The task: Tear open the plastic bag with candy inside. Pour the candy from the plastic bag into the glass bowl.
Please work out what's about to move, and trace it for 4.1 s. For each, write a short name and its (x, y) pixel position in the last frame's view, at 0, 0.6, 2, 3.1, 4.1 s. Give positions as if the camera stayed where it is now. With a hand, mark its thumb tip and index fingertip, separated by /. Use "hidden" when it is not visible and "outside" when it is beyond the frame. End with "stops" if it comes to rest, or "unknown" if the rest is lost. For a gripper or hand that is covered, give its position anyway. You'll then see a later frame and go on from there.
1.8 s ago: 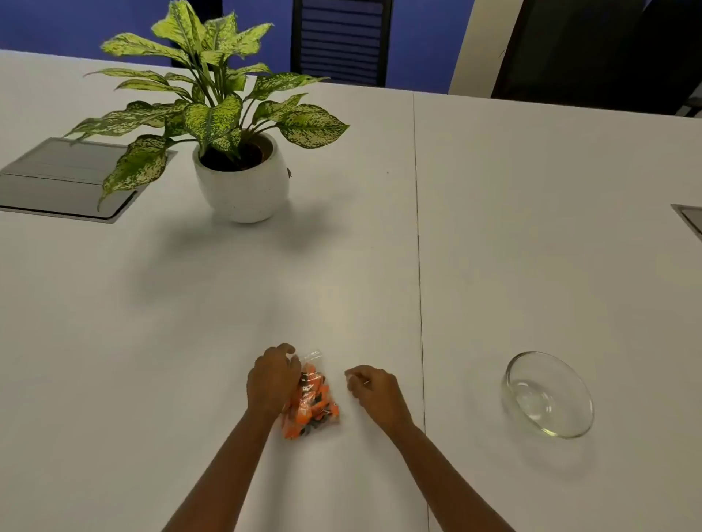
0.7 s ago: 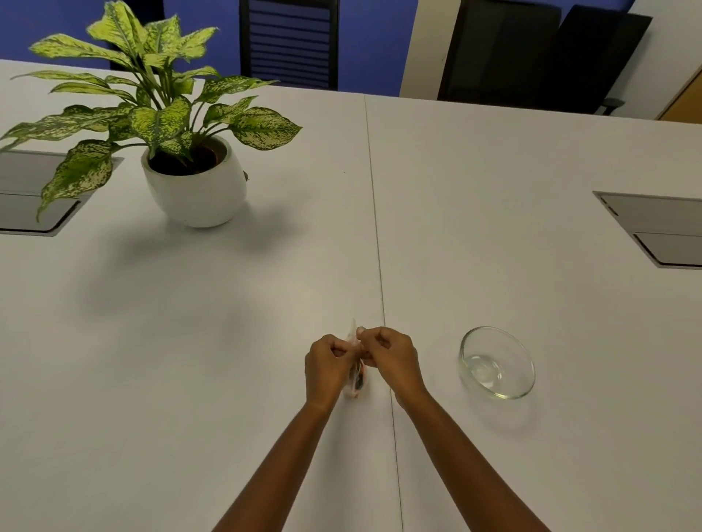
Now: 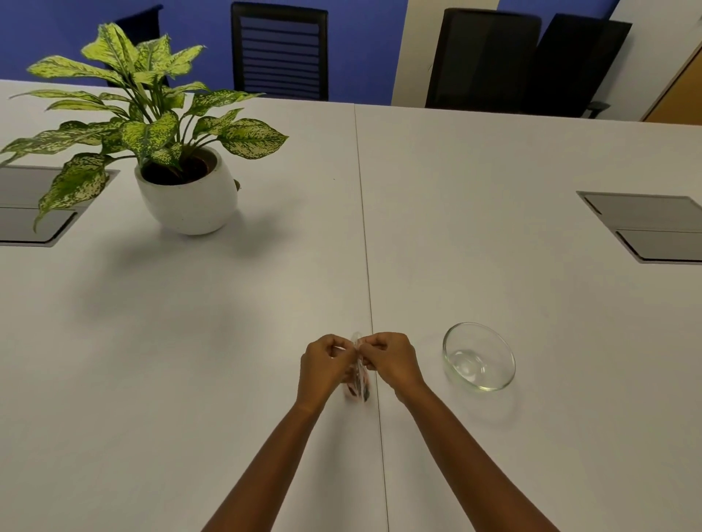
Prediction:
clear plastic zip bag: (358, 371) (365, 365) (376, 359) (379, 363) (436, 339)
orange and black wrapped candies: (358, 384) (371, 383) (389, 380) (394, 389) (466, 355)
left hand: (355, 343)/(352, 347) (359, 334)/(356, 342) (369, 335)/(369, 341) (366, 345)/(375, 353) (415, 316)/(417, 318)
right hand: (362, 344)/(358, 346) (368, 330)/(367, 333) (383, 333)/(382, 337) (381, 340)/(381, 342) (445, 334)/(414, 335)

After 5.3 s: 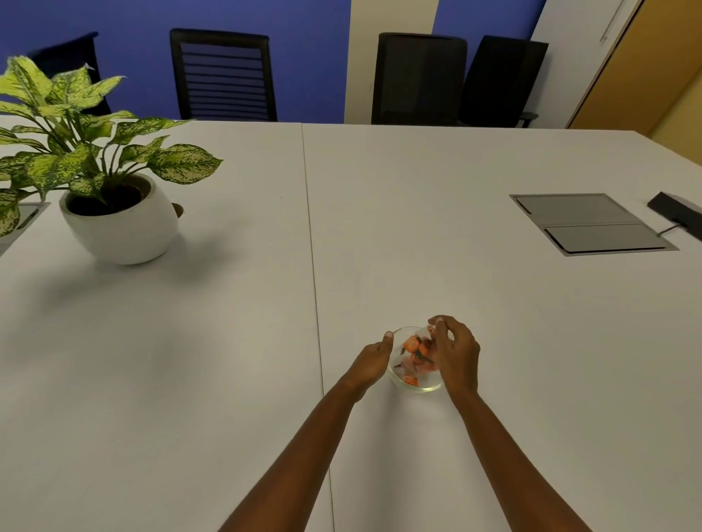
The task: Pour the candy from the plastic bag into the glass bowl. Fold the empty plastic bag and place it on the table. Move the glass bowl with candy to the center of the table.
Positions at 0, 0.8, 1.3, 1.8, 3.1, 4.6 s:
clear plastic zip bag: (418, 347) (412, 318) (358, 325) (348, 315) (261, 359) (248, 376)
left hand: (392, 332)/(403, 346) (402, 348)/(383, 328) (336, 336)/(338, 336) (326, 340)/(315, 326) (236, 372)/(220, 374) (352, 329)/(352, 325)
right hand: (443, 324)/(429, 324) (451, 297)/(437, 292) (398, 308)/(393, 309) (364, 307)/(359, 310) (287, 377)/(284, 356) (441, 317)/(431, 314)

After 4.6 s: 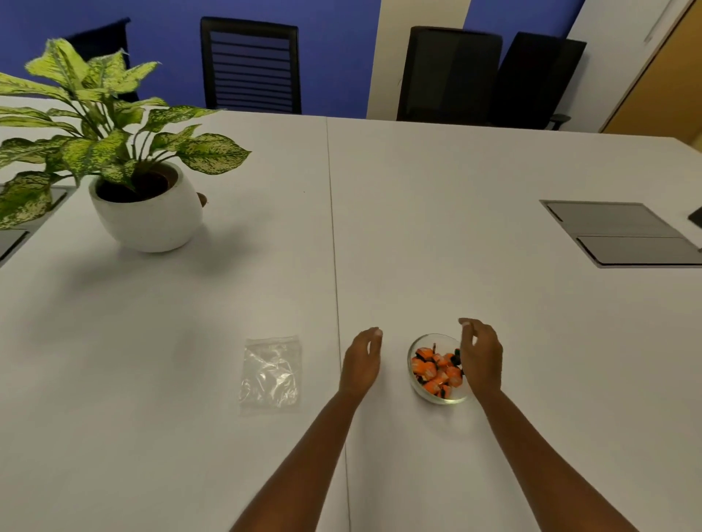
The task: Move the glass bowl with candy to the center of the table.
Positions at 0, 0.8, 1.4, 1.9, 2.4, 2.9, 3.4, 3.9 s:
clear glass bowl: (441, 369) (443, 368) (395, 347) (343, 265) (336, 202) (331, 211) (333, 219) (334, 218)
orange and black wrapped candies: (438, 371) (448, 366) (397, 347) (341, 258) (333, 190) (329, 201) (331, 208) (332, 208)
left hand: (378, 333)/(377, 328) (401, 346)/(430, 346) (351, 333)/(375, 327) (302, 256)/(326, 254) (303, 197)/(325, 197) (303, 207)/(320, 207) (303, 215)/(320, 214) (303, 215)/(318, 219)
right hand: (471, 326)/(461, 322) (471, 360)/(456, 351) (418, 331)/(407, 328) (369, 254)/(358, 252) (362, 202)/(351, 198) (353, 209)/(344, 209) (355, 216)/(345, 216) (358, 214)/(349, 214)

